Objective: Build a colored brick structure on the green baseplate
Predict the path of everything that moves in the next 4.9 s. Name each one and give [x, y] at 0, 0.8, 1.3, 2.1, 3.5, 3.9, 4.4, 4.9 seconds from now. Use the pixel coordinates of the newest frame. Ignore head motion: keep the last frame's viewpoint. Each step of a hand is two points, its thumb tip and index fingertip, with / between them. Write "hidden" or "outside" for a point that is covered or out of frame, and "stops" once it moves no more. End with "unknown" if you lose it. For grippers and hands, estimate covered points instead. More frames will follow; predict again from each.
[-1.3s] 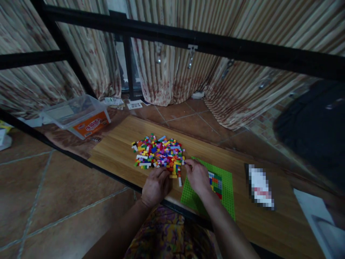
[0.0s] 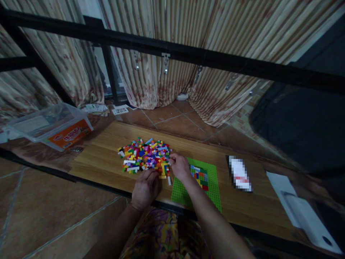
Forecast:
right hand: [170, 159]/[168, 158] [200, 168]/[198, 168] [197, 167]/[195, 165] [198, 168]/[196, 166] [198, 169]/[197, 167] [198, 169]/[196, 168] [197, 166]/[195, 165] [196, 166]/[193, 167]

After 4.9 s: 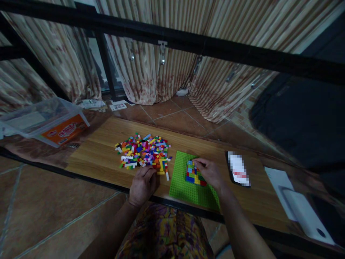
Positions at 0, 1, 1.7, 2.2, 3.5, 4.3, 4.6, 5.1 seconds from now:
long light blue brick: hidden hidden hidden hidden [160, 145] [160, 145] [159, 146] [161, 155]
left hand: [155, 174]/[157, 173] [154, 174]/[157, 173] [154, 174]/[157, 174] [154, 175]/[157, 173] [157, 185]/[157, 189] [157, 184]/[157, 186] [157, 184]/[157, 186] [155, 180]/[158, 175]
right hand: [195, 162]/[191, 162] [194, 162]/[192, 161] [171, 177]/[169, 179] [171, 171]/[169, 169] [161, 158]/[157, 157] [166, 152]/[164, 151] [166, 147]/[161, 144] [167, 156]/[163, 154]

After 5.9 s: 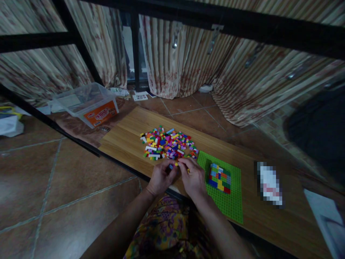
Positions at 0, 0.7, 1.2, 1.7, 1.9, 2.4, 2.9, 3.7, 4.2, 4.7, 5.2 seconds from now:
long light blue brick: [172, 165] [174, 165] [172, 165] [173, 165] [177, 166] [233, 170] [223, 168] [223, 168] [226, 168] [220, 167] [220, 167]
left hand: [177, 168]/[178, 167] [175, 169]/[177, 163] [173, 167]/[174, 161] [175, 168]/[176, 165] [176, 170]/[176, 164] [177, 171]/[177, 165] stops
right hand: [181, 163]/[176, 162] [179, 162]/[176, 160] [176, 165]/[172, 163] [179, 166]/[174, 162] [182, 169]/[176, 167] [239, 174]/[234, 171] [228, 170]/[222, 169] [227, 168]/[221, 170] [229, 160]/[223, 163] [219, 161]/[217, 169] [223, 161]/[217, 166]

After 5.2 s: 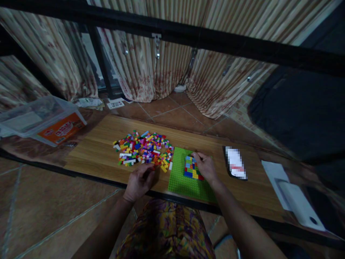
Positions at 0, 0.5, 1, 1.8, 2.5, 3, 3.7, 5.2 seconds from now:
white brick: [157, 152] [157, 152] [157, 152] [157, 152] [156, 151] [158, 157] [154, 170] [194, 163]
long red brick: hidden hidden hidden hidden [156, 156] [154, 157] [150, 168] [150, 169]
left hand: [153, 173]/[154, 166] [153, 174]/[155, 167] [153, 174]/[155, 167] [153, 175]/[155, 168] [153, 174]/[155, 169] [151, 172]/[152, 164] [148, 168]/[148, 172] [152, 171]/[152, 169]
right hand: [194, 153]/[191, 159] [166, 170]/[163, 169] [165, 165]/[161, 164] [164, 161]/[162, 161] [157, 153]/[156, 152] [157, 158]/[158, 157] [152, 174]/[152, 172] [195, 160]/[194, 162]

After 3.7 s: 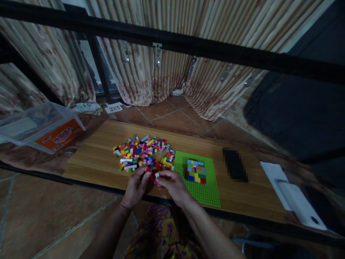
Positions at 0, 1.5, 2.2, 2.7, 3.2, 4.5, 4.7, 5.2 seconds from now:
white brick: [157, 175] [196, 167] [195, 165] [194, 164] [193, 164] [197, 158] [204, 161] [195, 166]
long red brick: [153, 173] [152, 174] [152, 173] [153, 173] [152, 173] hidden hidden [169, 177]
left hand: [150, 173]/[150, 177] [154, 176]/[154, 174] [155, 176]/[154, 175] [155, 176]/[154, 174] [155, 177]/[155, 175] [192, 180]/[195, 169] [188, 178]/[191, 168] [171, 181]/[172, 172]
right hand: [155, 179]/[155, 177] [197, 164]/[196, 166] [195, 166]/[195, 166] [194, 165]/[195, 165] [193, 166]/[194, 167] [197, 158]/[195, 159] [204, 162]/[202, 162] [196, 163]/[195, 164]

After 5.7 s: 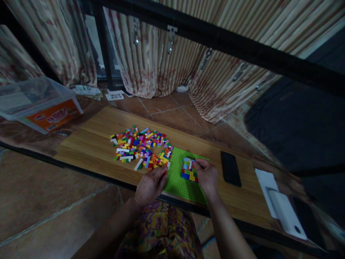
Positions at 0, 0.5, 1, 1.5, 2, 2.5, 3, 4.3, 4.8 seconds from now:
long red brick: [165, 173] [166, 174] [159, 172] [162, 171] [185, 170] [198, 167] [198, 164] [206, 166] [201, 166]
left hand: [167, 177]/[169, 169] [167, 179]/[169, 171] [160, 171]/[161, 169] [158, 169]/[158, 168] [161, 173]/[162, 171] [162, 173]/[162, 170] stops
right hand: [195, 162]/[194, 161] [194, 161]/[195, 160] [168, 180]/[167, 172] [164, 174]/[163, 170] [191, 176]/[187, 171] [204, 172]/[201, 169] [204, 166]/[201, 164] [210, 169]/[209, 168] [201, 171]/[201, 168]

